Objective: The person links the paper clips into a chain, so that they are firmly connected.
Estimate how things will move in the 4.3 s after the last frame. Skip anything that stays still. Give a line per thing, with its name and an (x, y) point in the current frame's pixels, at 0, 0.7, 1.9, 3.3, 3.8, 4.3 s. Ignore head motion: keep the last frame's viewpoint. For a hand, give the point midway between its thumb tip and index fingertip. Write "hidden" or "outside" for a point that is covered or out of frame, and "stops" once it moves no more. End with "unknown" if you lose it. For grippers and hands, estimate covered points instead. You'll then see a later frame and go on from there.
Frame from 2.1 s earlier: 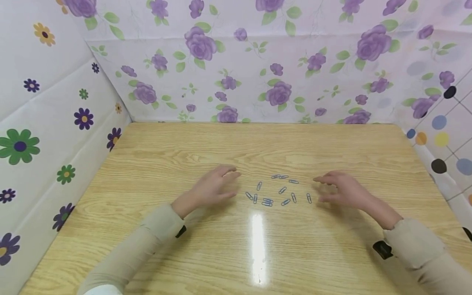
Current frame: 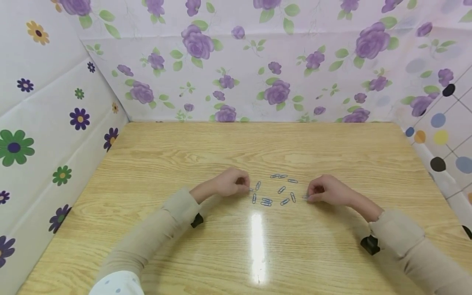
blue paper clip: (251, 191) (257, 178) (266, 172) (265, 175) stops
blue paper clip: (306, 197) (292, 188) (270, 175) (273, 175) stops
left hand: (245, 188) (251, 179) (261, 170) (261, 175) (264, 174) (261, 177)
right hand: (304, 197) (291, 189) (269, 178) (272, 175) (270, 175) (275, 175)

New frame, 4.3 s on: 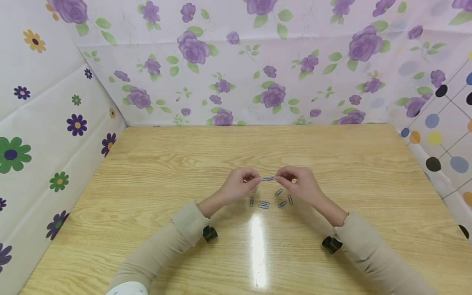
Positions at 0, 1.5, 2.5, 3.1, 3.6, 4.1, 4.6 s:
blue paper clip: (288, 183) (288, 183) (291, 179) (289, 177) (282, 173) (269, 175) (266, 177)
right hand: (272, 178) (288, 183) (288, 176) (285, 176) (279, 173) (269, 173) (265, 176)

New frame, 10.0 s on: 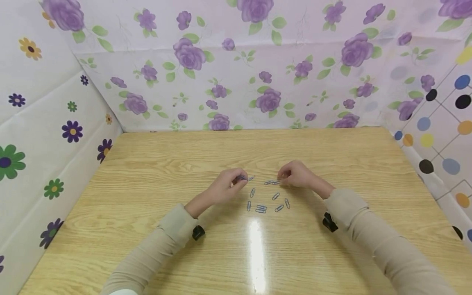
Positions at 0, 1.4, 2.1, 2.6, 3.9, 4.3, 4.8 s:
blue paper clip: (275, 183) (281, 180) (281, 180) (278, 176) (261, 181) (268, 179) (260, 178)
right hand: (275, 180) (279, 180) (278, 179) (275, 175) (259, 179) (264, 180) (259, 178)

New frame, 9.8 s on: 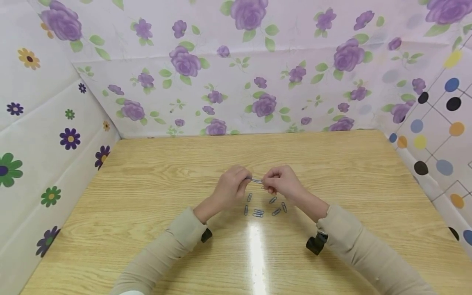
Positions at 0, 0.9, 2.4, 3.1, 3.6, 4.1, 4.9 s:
blue paper clip: (284, 207) (284, 207) (284, 207) (284, 206) (283, 204) (281, 194) (274, 184)
right hand: (258, 180) (258, 179) (275, 193) (278, 205) (279, 202) (278, 191) (275, 183)

